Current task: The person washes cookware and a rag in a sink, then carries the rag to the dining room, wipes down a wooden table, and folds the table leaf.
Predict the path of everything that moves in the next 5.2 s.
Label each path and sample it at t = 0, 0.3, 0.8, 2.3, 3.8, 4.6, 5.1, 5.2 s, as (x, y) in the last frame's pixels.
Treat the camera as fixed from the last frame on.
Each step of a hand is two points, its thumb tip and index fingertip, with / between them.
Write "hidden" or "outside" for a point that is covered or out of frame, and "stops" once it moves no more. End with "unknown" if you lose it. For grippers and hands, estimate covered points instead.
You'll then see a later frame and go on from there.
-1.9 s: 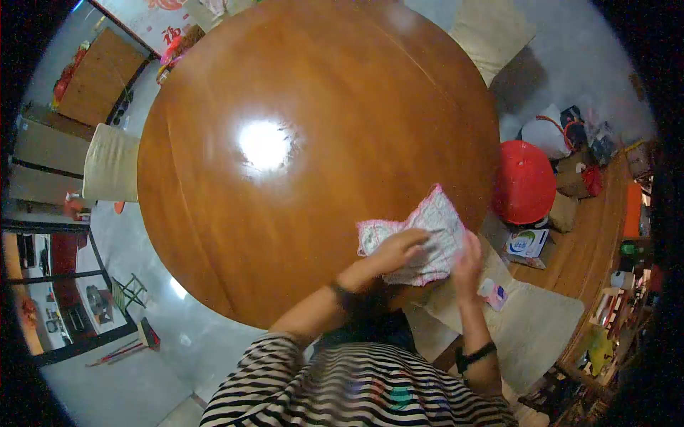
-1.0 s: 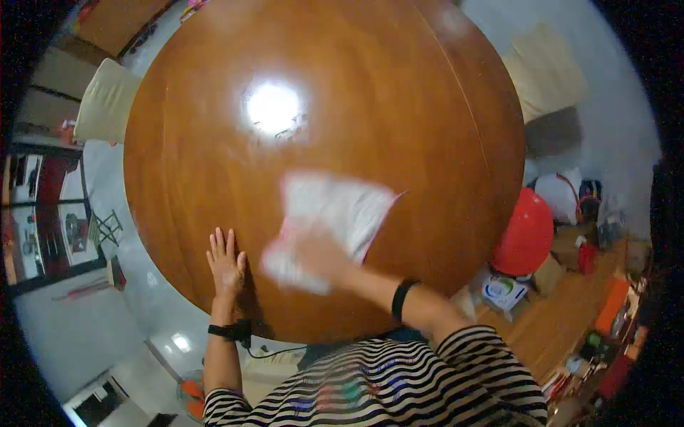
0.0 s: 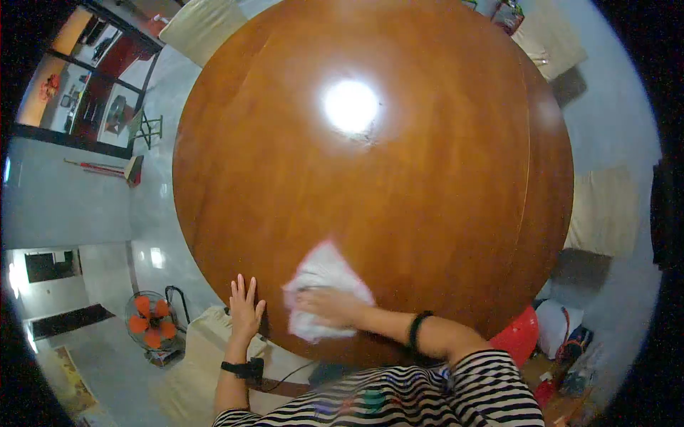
white rag with pink trim: (326, 294) (466, 116) (290, 250) (463, 333) (557, 144) (536, 103) (536, 196) (533, 133)
left hand: (265, 302)/(252, 279) (267, 299)/(256, 278) (263, 298)/(253, 276) (272, 291)/(267, 263) (445, 337)/(438, 314) (475, 326)/(460, 312) stops
right hand: (317, 297)/(305, 278) (443, 109)/(453, 98) (283, 267)/(271, 253) (454, 342)/(457, 322) (557, 139)/(562, 124) (524, 109)/(522, 92) (539, 216)/(527, 202) (532, 149)/(526, 128)

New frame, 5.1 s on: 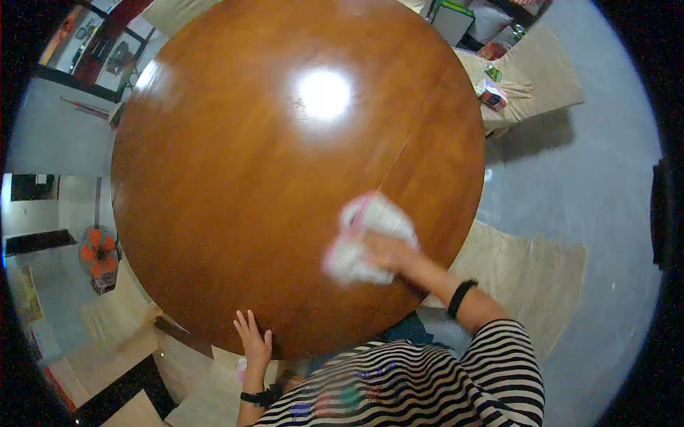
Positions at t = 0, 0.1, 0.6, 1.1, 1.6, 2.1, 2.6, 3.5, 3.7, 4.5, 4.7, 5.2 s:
white rag with pink trim: (370, 239) (399, 164) (440, 139) (461, 133) (453, 226) (431, 228) (344, 296) (283, 340) (304, 286) (316, 138) (380, 32) (302, 207)
left hand: (268, 333)/(249, 312) (266, 333)/(246, 313) (254, 325)/(228, 307) (255, 328)/(230, 309) (258, 330)/(235, 311) (257, 334)/(237, 314) (261, 336)/(240, 315) (252, 365)/(230, 352) (257, 369)/(235, 357) (253, 304)/(230, 294) (266, 313)/(244, 306) (258, 297)/(236, 292)
right hand: (363, 262)/(350, 241) (391, 183)/(388, 157) (438, 150)/(439, 121) (453, 153)/(448, 132) (454, 243)/(448, 227) (504, 173)/(500, 154) (348, 317)/(341, 284) (288, 347)/(273, 339) (313, 277)/(295, 256) (327, 131)/(315, 108) (376, 34)/(378, 20) (309, 202)/(285, 184)

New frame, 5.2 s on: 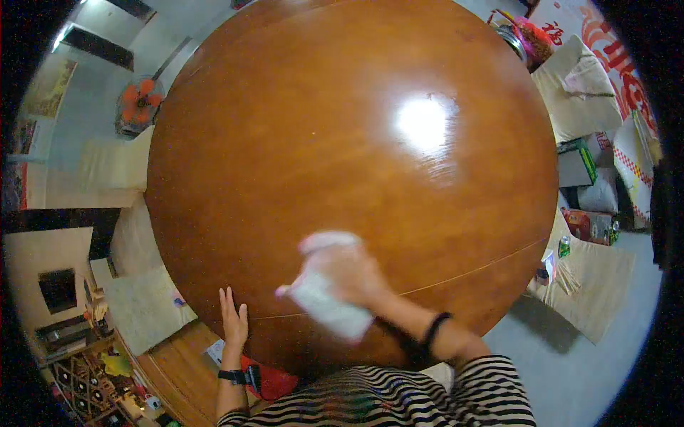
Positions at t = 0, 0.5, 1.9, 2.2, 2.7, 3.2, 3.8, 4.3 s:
white rag with pink trim: (328, 286) (391, 106) (201, 305) (257, 317) (426, 321) (449, 328) (447, 337) (448, 328)
curved wooden table leaf: (411, 329) (411, 329) (411, 329) (411, 329) (411, 329) (373, 317) (367, 321) (373, 319)
left hand: (243, 306)/(228, 289) (242, 311)/(230, 291) (207, 333)/(201, 323) (220, 346)/(215, 335) (240, 343)/(243, 336) (247, 340)/(261, 333) (250, 342)/(262, 337) (248, 339)/(266, 330)
right hand: (337, 284)/(330, 256) (378, 110)/(391, 90) (205, 327)/(195, 311) (262, 323)/(255, 303) (436, 321)/(453, 312) (465, 337)/(461, 324) (460, 342)/(458, 327) (466, 332)/(455, 318)

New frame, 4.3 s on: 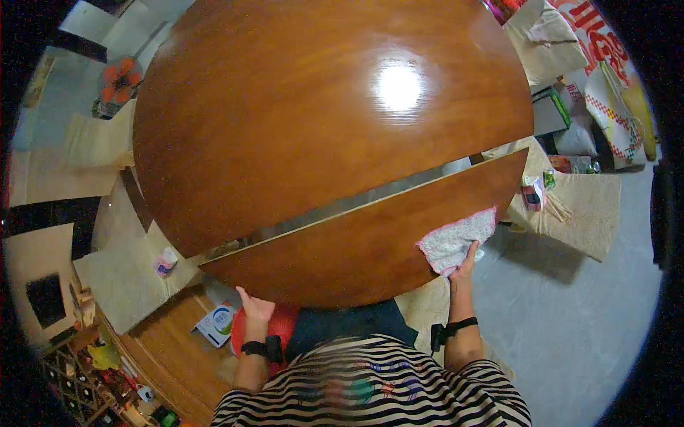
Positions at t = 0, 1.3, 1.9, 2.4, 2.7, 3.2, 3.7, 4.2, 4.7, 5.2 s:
white rag with pink trim: (457, 241) (467, 273) (429, 283) (443, 256) (440, 246) (438, 234) (436, 203) (433, 191) (437, 135) (213, 227)
curved wooden table leaf: (372, 252) (388, 245) (381, 247) (383, 244) (383, 233) (378, 230) (376, 216) hidden hidden hidden
left hand: (239, 284)/(258, 272) (244, 279)/(267, 271) (251, 276)/(268, 271) (259, 286)/(257, 284) (258, 278)/(250, 278) (270, 279)/(266, 266) (273, 264)/(271, 248) (297, 243)/(302, 237) (260, 298)/(257, 281) (242, 294)/(245, 284)
right hand: (477, 241)/(462, 231) (479, 265)/(481, 259) (436, 276)/(432, 272) (454, 248)/(443, 238) (453, 239)/(442, 228) (452, 227)/(441, 216) (453, 201)/(443, 190) (451, 188)/(441, 177) (421, 153)/(426, 131) (221, 246)/(209, 232)

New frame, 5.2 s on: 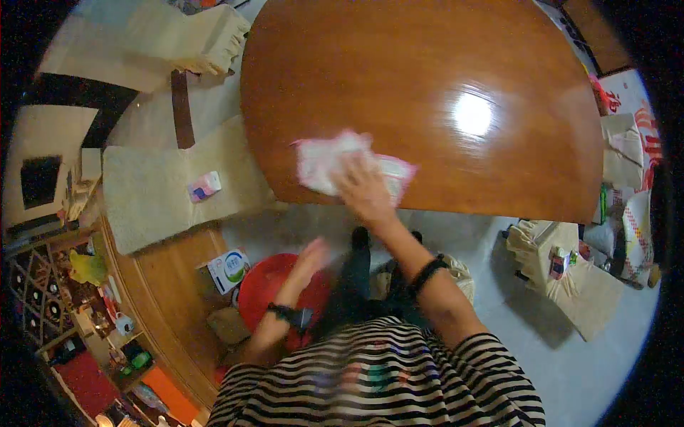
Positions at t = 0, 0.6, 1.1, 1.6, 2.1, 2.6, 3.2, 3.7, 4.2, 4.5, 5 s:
white rag with pink trim: (351, 169) (490, 266) (476, 253) (491, 239) (492, 231) (509, 246) (454, 195) (295, 142) (378, 147) (381, 141) (374, 124)
left hand: (319, 250)/(321, 240) (342, 208)/(349, 202) (338, 231)/(341, 230) (337, 218)/(336, 215) (344, 213)/(340, 197) (349, 217)/(346, 207) (322, 290)/(319, 279) (248, 261)/(249, 248) (206, 133)/(211, 123) (229, 76)/(228, 70) (252, 34)/(257, 37)
right hand: (349, 191)/(343, 171) (503, 249)/(494, 248) (495, 237)/(486, 233) (501, 227)/(501, 226) (506, 218)/(504, 209) (527, 229)/(520, 223) (433, 204)/(434, 182) (281, 156)/(268, 138) (358, 148)/(357, 121) (359, 143)/(363, 115) (358, 112)/(376, 95)

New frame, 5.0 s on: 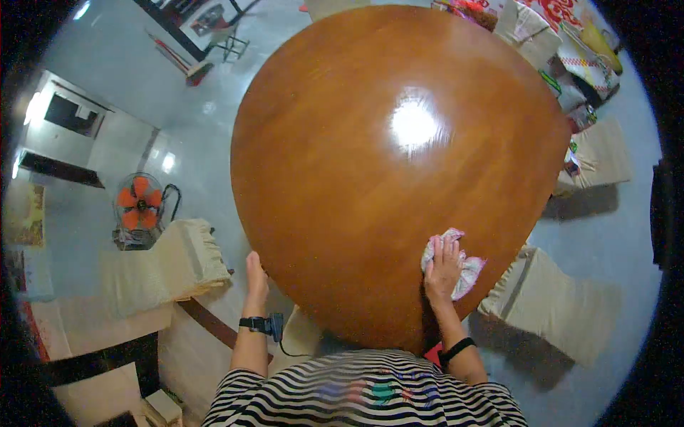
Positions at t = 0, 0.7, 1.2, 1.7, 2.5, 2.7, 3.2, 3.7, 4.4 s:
white rag with pink trim: (451, 263) (486, 186) (277, 171) (265, 180) (270, 124) (273, 131) (262, 130) (281, 69) (302, 41)
left hand: (255, 252)/(257, 248) (233, 249)/(230, 244) (199, 229)/(200, 226) (226, 301)/(229, 299) (233, 311)/(238, 311) (225, 310)/(230, 310) (199, 278)/(205, 279) (164, 177)/(168, 180) (201, 66)/(203, 67)
right hand: (428, 261)/(432, 239) (470, 170)/(478, 157) (266, 176)/(264, 157) (259, 192)/(252, 173) (264, 129)/(259, 115) (265, 133)/(265, 117) (257, 129)/(258, 114) (277, 68)/(279, 57) (297, 44)/(306, 33)

